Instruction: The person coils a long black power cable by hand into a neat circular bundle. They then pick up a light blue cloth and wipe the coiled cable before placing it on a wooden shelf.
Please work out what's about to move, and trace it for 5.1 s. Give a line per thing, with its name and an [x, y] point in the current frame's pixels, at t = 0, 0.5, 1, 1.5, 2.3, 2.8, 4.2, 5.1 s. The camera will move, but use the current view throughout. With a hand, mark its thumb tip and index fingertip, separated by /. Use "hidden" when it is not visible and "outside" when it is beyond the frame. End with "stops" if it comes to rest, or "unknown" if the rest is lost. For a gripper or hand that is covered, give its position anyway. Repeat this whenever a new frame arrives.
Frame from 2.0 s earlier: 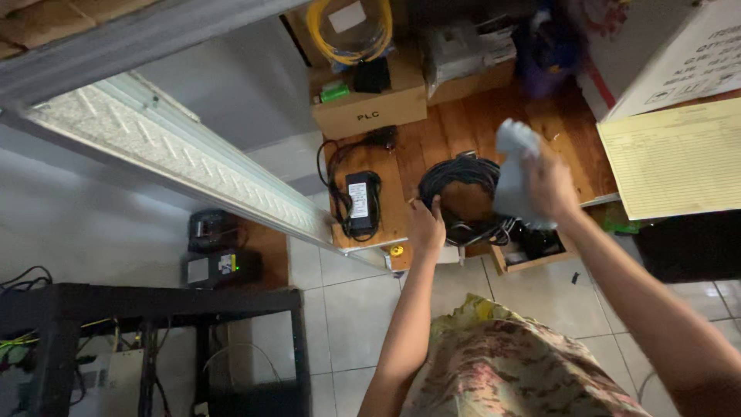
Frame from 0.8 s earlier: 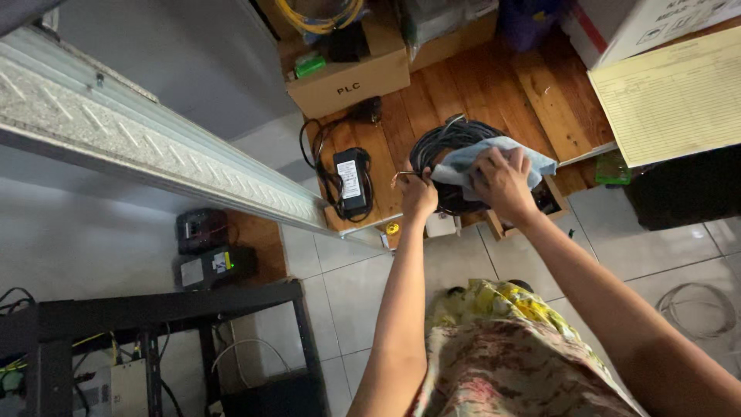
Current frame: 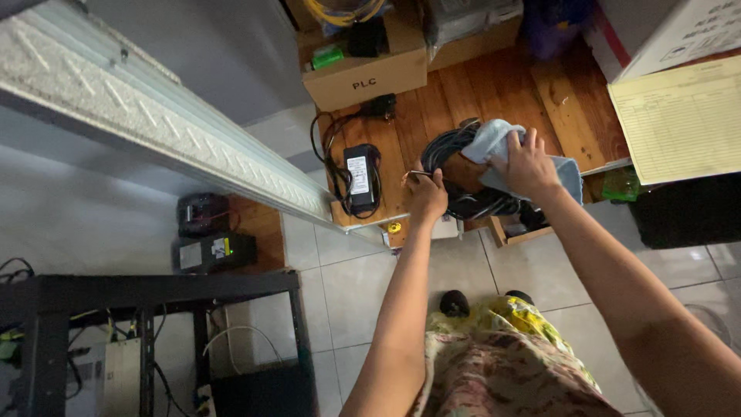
coiled black cable: [465, 171] [468, 169] [464, 170] [457, 177] [454, 173] [464, 172] [456, 159] [551, 252]
light blue cloth: [515, 156] [498, 149] [509, 137] [473, 143] [483, 150] [525, 153] [592, 232] [695, 281]
left hand: [440, 169]/[414, 160] [439, 168]/[415, 159] [428, 172]/[405, 163] [425, 173]/[399, 174] [422, 171]/[393, 174] [428, 172]/[396, 171] [477, 190]/[471, 171] [557, 228]/[560, 239]
right hand: [491, 158]/[512, 130] [490, 170]/[504, 132] [509, 140]/[508, 124] [474, 158]/[483, 131] [492, 167]/[502, 140] [533, 128]/[529, 123] [632, 214]/[613, 203] outside

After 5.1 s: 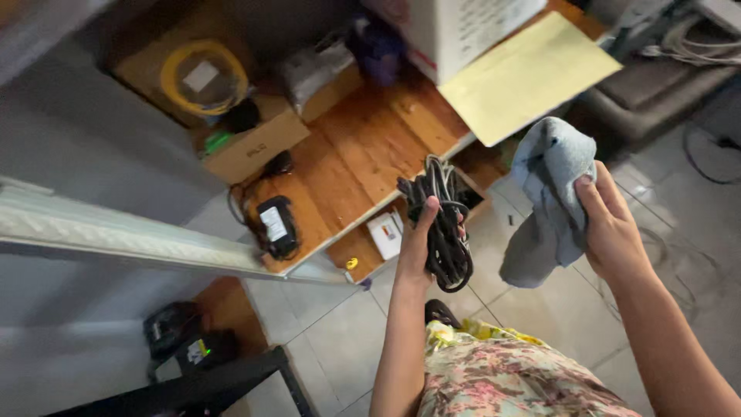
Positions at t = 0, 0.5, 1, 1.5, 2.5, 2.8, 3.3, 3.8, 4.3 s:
coiled black cable: [440, 222] [608, 227] [710, 249] [639, 212] [571, 140] [607, 129] [660, 183] [670, 181] [654, 173]
light blue cloth: [548, 199] outside outside [731, 208] [643, 90] [663, 50] [659, 135] [732, 124] [615, 111]
left hand: [431, 201]/[447, 209] [579, 243]/[579, 239] [653, 284]/[660, 267] [593, 230]/[581, 204] [556, 166]/[543, 135] [598, 169]/[569, 139] [690, 210]/[647, 167] [703, 214]/[668, 177] [675, 212]/[621, 170]
right hand: [581, 177]/[566, 161] outside outside/[736, 253] outside/[727, 204] [607, 109]/[618, 88] [669, 69]/[657, 93] [685, 139]/[653, 114] outside/[731, 111] [658, 68]/[647, 103]

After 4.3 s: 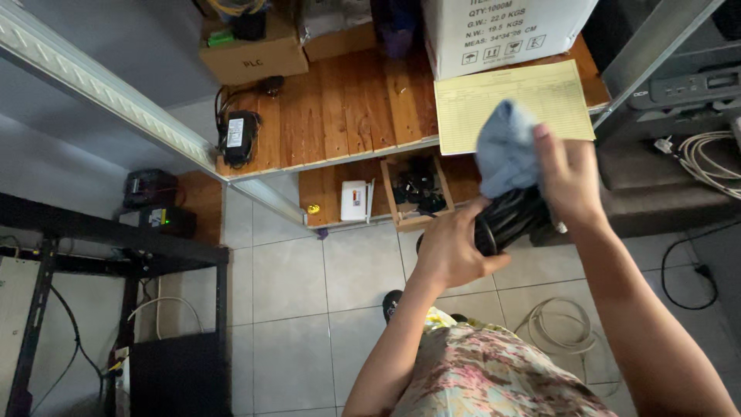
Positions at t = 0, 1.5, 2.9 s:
coiled black cable: [507, 215] [392, 179] [540, 209]
light blue cloth: [507, 151] [457, 120] [608, 171]
left hand: [505, 255]/[486, 202] [371, 217]/[371, 184] [533, 237]/[528, 204]
right hand: [548, 126]/[538, 156] [491, 105]/[469, 115] [620, 186]/[623, 162]

